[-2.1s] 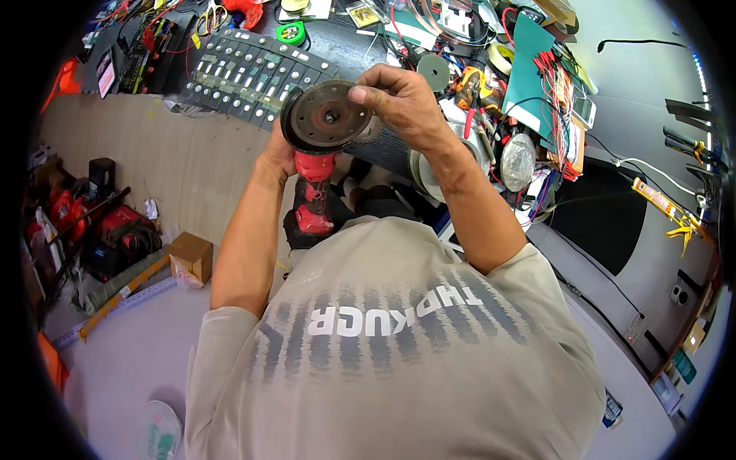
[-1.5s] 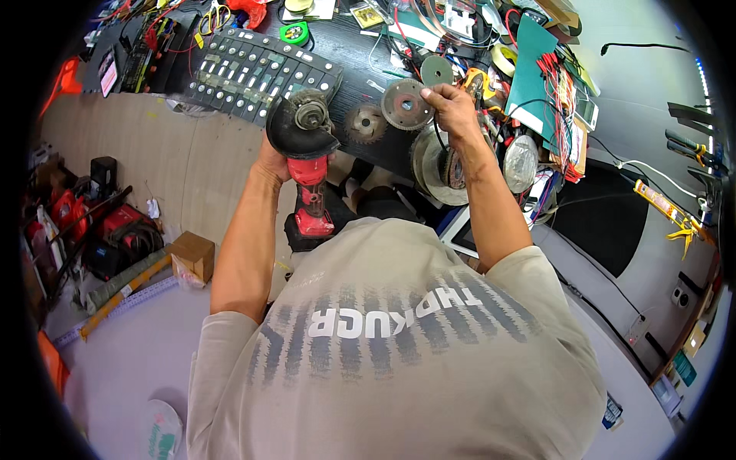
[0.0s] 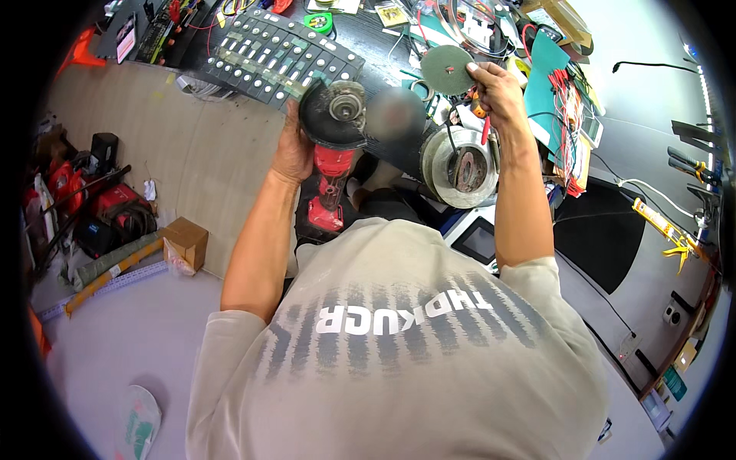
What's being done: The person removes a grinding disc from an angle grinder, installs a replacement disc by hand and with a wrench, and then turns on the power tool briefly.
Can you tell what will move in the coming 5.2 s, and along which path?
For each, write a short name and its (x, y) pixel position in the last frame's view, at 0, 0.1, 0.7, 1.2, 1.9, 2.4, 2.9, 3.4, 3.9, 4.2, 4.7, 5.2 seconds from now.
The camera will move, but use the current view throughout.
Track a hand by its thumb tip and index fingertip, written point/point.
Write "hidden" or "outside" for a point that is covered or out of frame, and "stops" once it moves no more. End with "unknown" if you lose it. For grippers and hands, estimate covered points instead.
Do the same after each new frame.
red cordless angle grinder: (333, 163) (338, 162) (339, 159) (343, 150) (351, 149) (352, 149) (350, 151) (347, 150) (340, 157) (340, 151) (346, 150) (346, 147)
green cutting disc: (449, 70) (438, 74) (417, 87) (417, 87) (417, 87) (417, 87) (417, 87) (417, 87) (417, 93) (420, 76) (372, 101) (366, 98)
silver inner flange washer: (345, 107) (352, 106) (355, 103) (362, 98) (378, 99) (380, 102) (377, 102) (372, 100) (360, 103) (360, 97) hidden hidden
left hand: (286, 98)/(333, 89) (291, 100)/(337, 88) (299, 108)/(341, 94) (310, 94)/(353, 92) (329, 93)/(367, 90) (332, 93)/(367, 90) (329, 94)/(367, 95) (322, 96)/(360, 92) (316, 98)/(346, 83) (314, 92)/(340, 80) (325, 91)/(349, 80) (330, 90)/(346, 81)
right hand: (469, 65)/(468, 71) (460, 66)/(458, 70) (396, 100)/(400, 76) (370, 115)/(363, 94) (384, 98)/(382, 91) (383, 108)/(386, 94) (379, 117)/(384, 97) (384, 108)/(397, 89) (422, 98)/(443, 93) (438, 80)/(445, 84) (386, 92)/(395, 88) (449, 104)/(454, 109)

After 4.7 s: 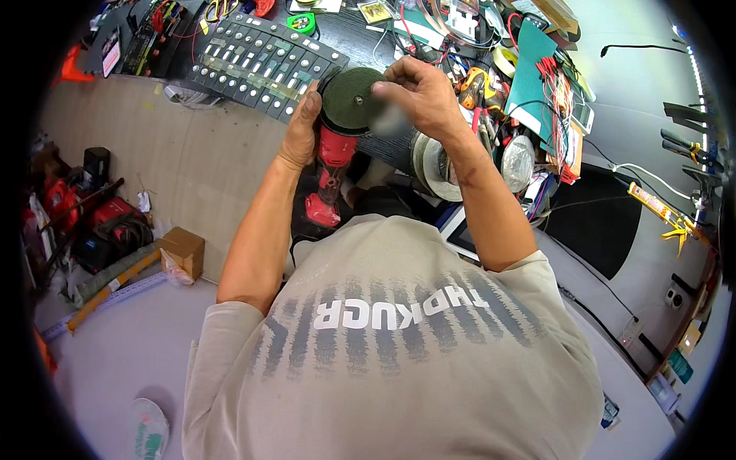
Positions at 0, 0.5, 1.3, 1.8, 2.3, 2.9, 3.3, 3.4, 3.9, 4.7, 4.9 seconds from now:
red cordless angle grinder: (336, 149) (335, 146) (357, 146) (360, 143) (357, 140) (351, 137) stops
green cutting disc: (357, 99) (352, 96) (370, 98) (374, 94) (370, 93) (360, 89) stops
black lock nut: hidden hidden (393, 99) (393, 98) (388, 95) (382, 91) stops
left hand: (311, 92)/(335, 79) (317, 91)/(332, 81) (363, 86)/(373, 88) (367, 83)/(376, 87) (361, 81)/(372, 87) (352, 77)/(368, 86) (351, 75)/(365, 86) stops
right hand: (373, 89)/(381, 85) (437, 98)/(442, 103) (398, 99)/(388, 89) (397, 101)/(398, 88) (387, 105)/(390, 83) (381, 96)/(384, 82) (383, 102)/(383, 82) (382, 102)/(386, 83) (384, 101)/(378, 82) (380, 103)/(383, 83) (377, 103)/(385, 82)

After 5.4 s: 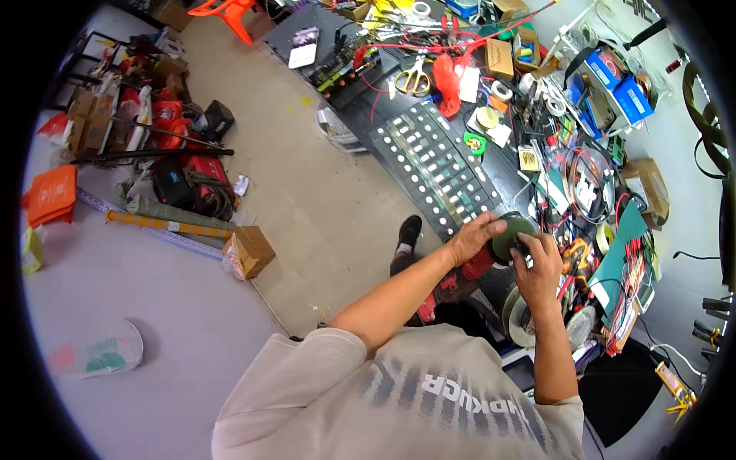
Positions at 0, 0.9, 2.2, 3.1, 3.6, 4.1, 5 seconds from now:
red cordless angle grinder: (475, 264) (482, 262) (474, 262) (476, 261) (475, 258) (483, 261) (564, 255)
green cutting disc: (513, 237) (520, 236) (509, 236) (510, 234) (509, 231) (516, 237) (600, 200)
black lock nut: (519, 240) (522, 241) (511, 237) (512, 237) (511, 232) (520, 242) (601, 202)
left hand: (503, 223)/(504, 224) (509, 225)/(508, 226) (495, 216)/(501, 222) (495, 216)/(504, 222) (495, 213)/(498, 221) (508, 222)/(511, 221) (567, 162)/(596, 168)
right hand: (518, 251)/(524, 236) (519, 249)/(529, 238) (512, 258)/(520, 252) (505, 245)/(519, 241) (525, 186)/(531, 211) (537, 192)/(534, 218) (589, 258)/(543, 240)

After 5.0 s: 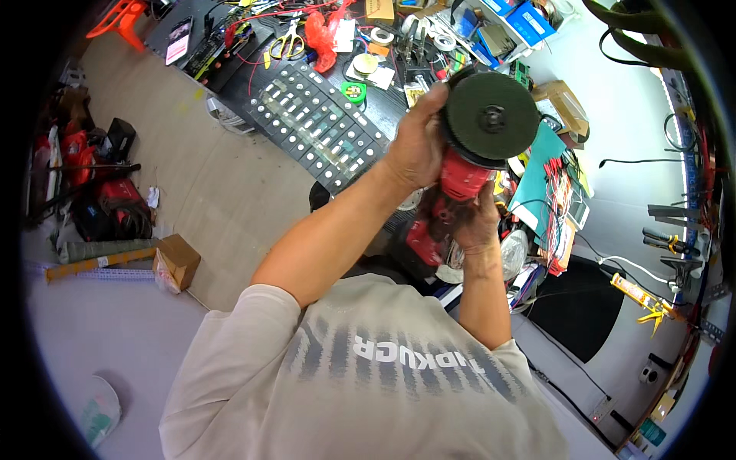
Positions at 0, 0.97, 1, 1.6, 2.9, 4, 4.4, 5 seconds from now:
red cordless angle grinder: (461, 181) (467, 174) (461, 177) (413, 200) (400, 190) (404, 198) (401, 193) (400, 188)
green cutting disc: (491, 116) (448, 123) (441, 130) (405, 151) (398, 143) (405, 149) (400, 146) (397, 143)
left hand: (434, 79)/(479, 84) (437, 192)/(427, 189) (439, 195)/(427, 194) (414, 192)/(397, 218) (397, 179)/(391, 208) (391, 217)/(391, 202) (396, 203)/(388, 197) (395, 200)/(387, 196)
right hand: (495, 179)/(438, 171) (448, 197)/(449, 190) (441, 201)/(446, 193) (381, 237)/(425, 217) (377, 226)/(420, 206) (383, 223)/(423, 210) (378, 224)/(421, 207) (378, 225)/(420, 204)

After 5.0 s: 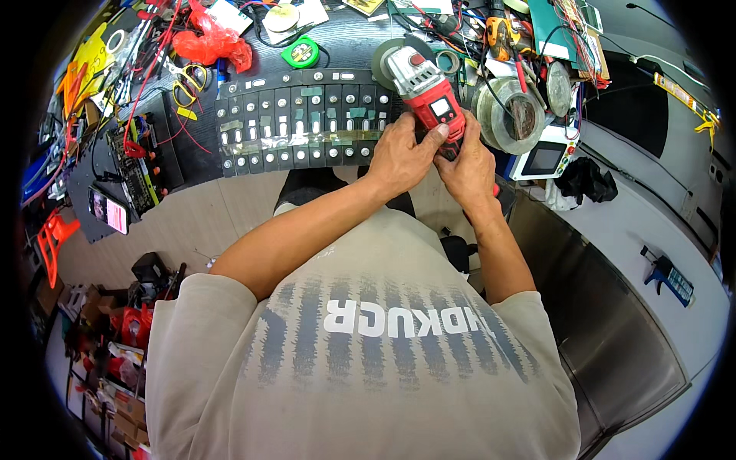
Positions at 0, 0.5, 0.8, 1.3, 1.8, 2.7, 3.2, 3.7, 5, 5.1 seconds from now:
red cordless angle grinder: (435, 106) (435, 103) (435, 102) (435, 102) (434, 102) (432, 101) (433, 100) (437, 100) (442, 126) (441, 123)
green cutting disc: (394, 63) (394, 61) (393, 60) (394, 60) (394, 60) (390, 59) (390, 58) (391, 57) (411, 69) (406, 68)
left hand: (446, 128)/(427, 121) (445, 125)/(426, 122) (443, 124)/(425, 122) (443, 124)/(426, 121) (440, 124)/(425, 119) (439, 121)/(427, 116) (439, 121)/(427, 113) (445, 122)/(430, 114) (456, 133)/(441, 134) (453, 131)/(436, 131)
right hand: (438, 151)/(465, 108) (438, 151)/(464, 106) (438, 149)/(463, 106) (437, 149)/(463, 105) (438, 149)/(463, 104) (437, 148)/(461, 103) (439, 147)/(463, 101) (442, 148)/(467, 104) (421, 175)/(445, 144) (423, 173)/(445, 142)

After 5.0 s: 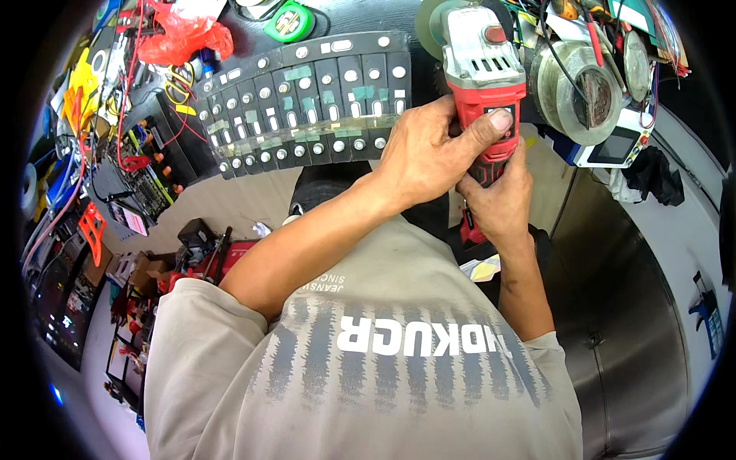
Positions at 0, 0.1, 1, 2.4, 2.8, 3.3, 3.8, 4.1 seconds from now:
red cordless angle grinder: (488, 106) (486, 101) (483, 82) stops
green cutting disc: (439, 25) (432, 24) (411, 20) stops
left hand: (505, 123)/(487, 116) (500, 121)/(480, 113) (486, 96)/(471, 101) (480, 95)/(469, 95) (482, 95)/(468, 96) (483, 96)/(468, 97) (483, 96)/(468, 96) (484, 96)/(466, 108)
right hand: (461, 168)/(494, 128) (462, 166)/(493, 126) (482, 157)/(507, 110) stops

